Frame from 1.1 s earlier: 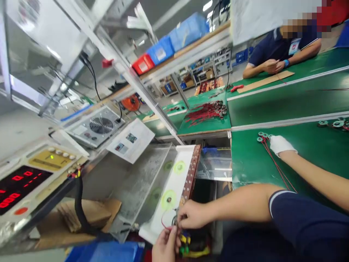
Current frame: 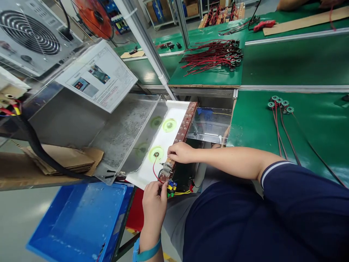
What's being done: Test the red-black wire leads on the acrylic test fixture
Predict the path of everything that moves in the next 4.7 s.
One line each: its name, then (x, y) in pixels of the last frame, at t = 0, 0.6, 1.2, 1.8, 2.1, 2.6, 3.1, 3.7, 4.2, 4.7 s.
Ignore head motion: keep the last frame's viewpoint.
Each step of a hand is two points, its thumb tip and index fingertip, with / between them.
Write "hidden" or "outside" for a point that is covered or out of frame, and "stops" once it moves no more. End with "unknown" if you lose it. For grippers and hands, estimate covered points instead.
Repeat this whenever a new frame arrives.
left hand: (166, 183)/(164, 189) (166, 183)/(163, 190) (167, 184)/(164, 189) (168, 185)/(166, 188) (168, 183)/(166, 189) (168, 183)/(165, 190) (166, 184)/(164, 191) (174, 169)/(174, 170) unknown

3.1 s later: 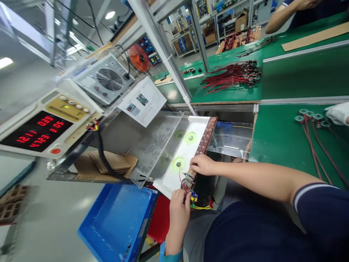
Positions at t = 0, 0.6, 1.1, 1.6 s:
left hand: (189, 193)/(187, 200) (196, 179)/(195, 180) unknown

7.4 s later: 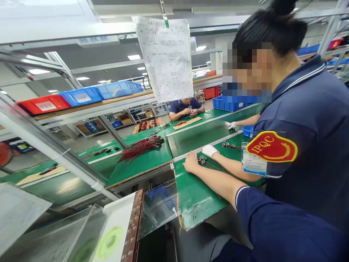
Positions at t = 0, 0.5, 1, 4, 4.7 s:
small motor with red-black wire leads: hidden (203, 155) (156, 165) outside outside
right hand: (184, 163)/(189, 153) (189, 150)/(187, 149) (155, 170)/(150, 162) outside (132, 255)/(133, 256)

